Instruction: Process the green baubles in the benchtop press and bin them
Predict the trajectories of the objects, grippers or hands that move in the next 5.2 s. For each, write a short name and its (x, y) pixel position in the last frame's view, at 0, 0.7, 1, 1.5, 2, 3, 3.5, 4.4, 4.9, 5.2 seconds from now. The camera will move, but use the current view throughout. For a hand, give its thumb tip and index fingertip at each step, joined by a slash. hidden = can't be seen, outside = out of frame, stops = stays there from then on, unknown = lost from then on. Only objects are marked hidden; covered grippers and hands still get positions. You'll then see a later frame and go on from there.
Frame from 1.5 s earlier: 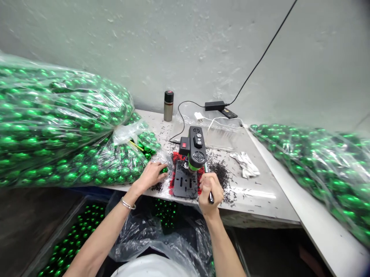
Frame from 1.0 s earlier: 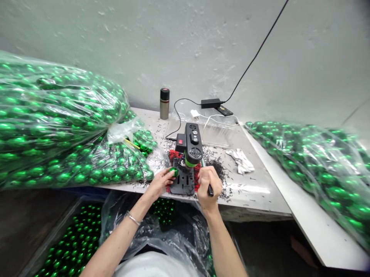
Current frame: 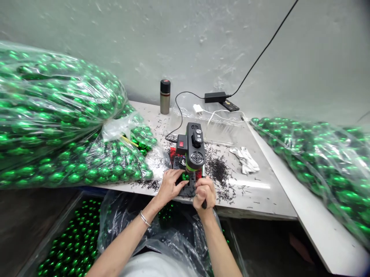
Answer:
black press lever handle: (204, 202) (221, 195) (214, 197) (212, 198) (212, 199) (216, 196) (214, 198) (211, 201) (204, 202) (204, 202)
shiny green bauble: (185, 177) (183, 178) (177, 215) hidden hidden hidden hidden hidden hidden hidden
shiny green bauble: hidden hidden hidden (158, 159) (157, 159) (183, 175) (184, 177) stops
left hand: (187, 180)/(186, 172) (186, 185)/(185, 175) (161, 170)/(161, 158) (152, 151)/(154, 147) (158, 164)/(158, 160) (187, 180)/(185, 170) (188, 180)/(187, 171) stops
right hand: (202, 190)/(196, 195) (212, 177)/(205, 189) (208, 178)/(203, 192) (207, 180)/(201, 193) (207, 181)/(201, 193) (209, 176)/(205, 190) (208, 178)/(203, 191) (206, 183)/(199, 193) (202, 190)/(195, 195) (202, 190)/(195, 195)

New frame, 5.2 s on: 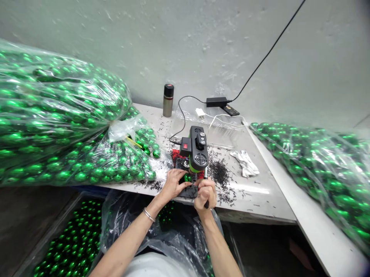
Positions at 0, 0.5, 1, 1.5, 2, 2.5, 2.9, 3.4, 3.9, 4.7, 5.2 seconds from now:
black press lever handle: (206, 202) (206, 200) (223, 188) (216, 197) (215, 197) (214, 198) (213, 199) (213, 200) (212, 201) (207, 203) (206, 203)
shiny green bauble: (157, 153) (157, 153) (157, 153) (160, 151) (165, 160) (175, 173) (183, 175) (184, 174) (186, 176) (187, 178) (188, 178)
left hand: (191, 182)/(189, 173) (192, 181)/(190, 173) (188, 187)/(187, 176) (161, 153)/(160, 153) (165, 156)/(166, 157) (180, 173)/(178, 168) (186, 180)/(186, 172) (189, 178)/(185, 175) (189, 181)/(187, 174) stops
right hand: (204, 191)/(198, 195) (204, 189)/(198, 194) (216, 174)/(208, 184) (212, 179)/(204, 190) (211, 181)/(203, 192) (210, 182)/(203, 192) (209, 182)/(202, 192) (210, 183)/(202, 191) (208, 184)/(201, 192) (205, 190)/(198, 194) (206, 191)/(198, 195)

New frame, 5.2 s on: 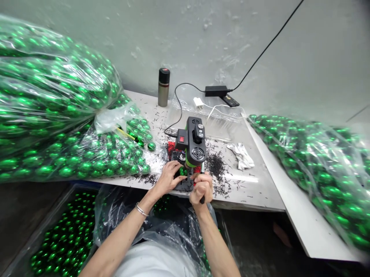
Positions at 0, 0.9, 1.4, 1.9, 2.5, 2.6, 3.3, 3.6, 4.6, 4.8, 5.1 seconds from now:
black press lever handle: (202, 198) (212, 195) (210, 196) (209, 196) (219, 192) (219, 192) (215, 195) (214, 196) (202, 198) (196, 196) (216, 192)
shiny green bauble: (183, 172) (170, 219) hidden hidden hidden hidden hidden hidden hidden hidden hidden
shiny green bauble: (151, 146) (151, 146) (155, 143) (172, 168) (175, 166) (175, 165) (181, 173) stops
left hand: (185, 175)/(184, 167) (154, 155)/(155, 149) (159, 145)/(158, 142) (173, 166)/(173, 161) (176, 164)/(175, 159) (177, 165)/(177, 160) (183, 175)/(184, 167) stops
right hand: (202, 186)/(193, 189) (208, 176)/(200, 187) (206, 179)/(198, 189) (206, 178)/(199, 188) (212, 171)/(206, 186) (212, 171)/(206, 187) (209, 176)/(202, 188) (208, 177)/(202, 188) (201, 186)/(193, 190) (197, 186)/(191, 189) (210, 176)/(202, 185)

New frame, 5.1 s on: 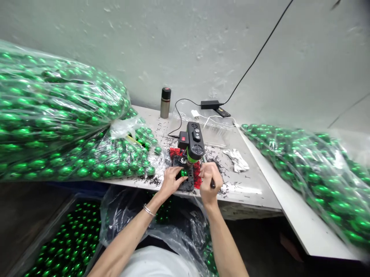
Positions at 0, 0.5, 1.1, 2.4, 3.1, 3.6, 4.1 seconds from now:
black press lever handle: (212, 182) (209, 184) (208, 184) (208, 187) (201, 192) (216, 178) (209, 185)
shiny green bauble: (158, 151) (157, 150) (161, 155) (184, 173) (185, 173) (179, 180) hidden
left hand: (185, 177)/(184, 170) (157, 153)/(158, 151) (165, 157)/(165, 153) (185, 176)/(185, 169) (185, 176)/(185, 169) (182, 185)/(180, 175) (150, 149)/(151, 145)
right hand: (206, 170)/(200, 178) (206, 168)/(199, 179) (205, 169)/(199, 180) (204, 173)/(197, 181) (199, 182)/(193, 186) (208, 164)/(203, 175) (205, 169)/(199, 179)

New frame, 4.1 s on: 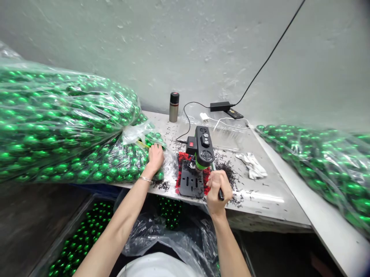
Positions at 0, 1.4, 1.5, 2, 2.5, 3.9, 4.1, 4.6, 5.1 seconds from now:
black press lever handle: (220, 194) (221, 194) (221, 194) (220, 195) (220, 196) (212, 200) (207, 200) (222, 193) (219, 195)
shiny green bauble: hidden (181, 172) (182, 173) (177, 172) (185, 173) (193, 179) (193, 180) (188, 192) hidden
left hand: (159, 153)/(160, 149) (179, 170)/(181, 168) (179, 171)/(182, 171) (179, 177)/(178, 166) (188, 175)/(186, 169) (195, 182)/(194, 174) (195, 182)/(194, 174) (189, 190)/(184, 175) (175, 161)/(171, 160)
right hand: (215, 177)/(209, 187) (216, 177)/(210, 188) (216, 178)/(210, 188) (215, 178)/(209, 188) (214, 178)/(208, 188) (211, 189)/(204, 192) (206, 189)/(201, 193) (217, 175)/(210, 185) (214, 179)/(207, 188)

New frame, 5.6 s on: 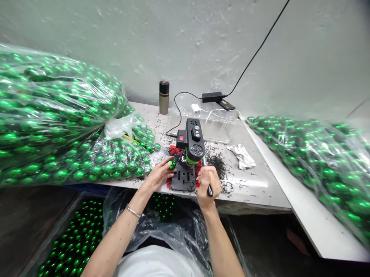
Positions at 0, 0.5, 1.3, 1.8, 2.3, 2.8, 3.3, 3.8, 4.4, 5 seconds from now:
black press lever handle: (209, 190) (209, 191) (207, 192) (203, 194) (201, 194) (210, 188) (210, 189) (210, 189) (216, 183) (205, 193)
shiny green bauble: (172, 164) (178, 167) (185, 172) (186, 173) (186, 172) (176, 189) hidden hidden hidden hidden
shiny green bauble: (158, 168) (158, 168) (158, 168) (158, 168) (158, 168) (158, 166) (158, 164) (169, 161) (183, 169) (186, 172)
left hand: (172, 163)/(173, 156) (180, 169)/(180, 162) (187, 174)/(186, 168) (187, 174)/(186, 168) (188, 174)/(187, 167) (167, 167)/(169, 161) (160, 168)/(161, 162) (172, 163)/(171, 159) (184, 172)/(184, 164) (187, 175)/(185, 168)
right hand: (205, 174)/(199, 184) (205, 174)/(198, 184) (203, 177)/(197, 185) (202, 183)/(195, 187) (200, 182)/(194, 187) (206, 171)/(199, 181) (205, 173)/(198, 182) (206, 172)/(199, 182) (210, 164)/(205, 177) (203, 179)/(196, 186)

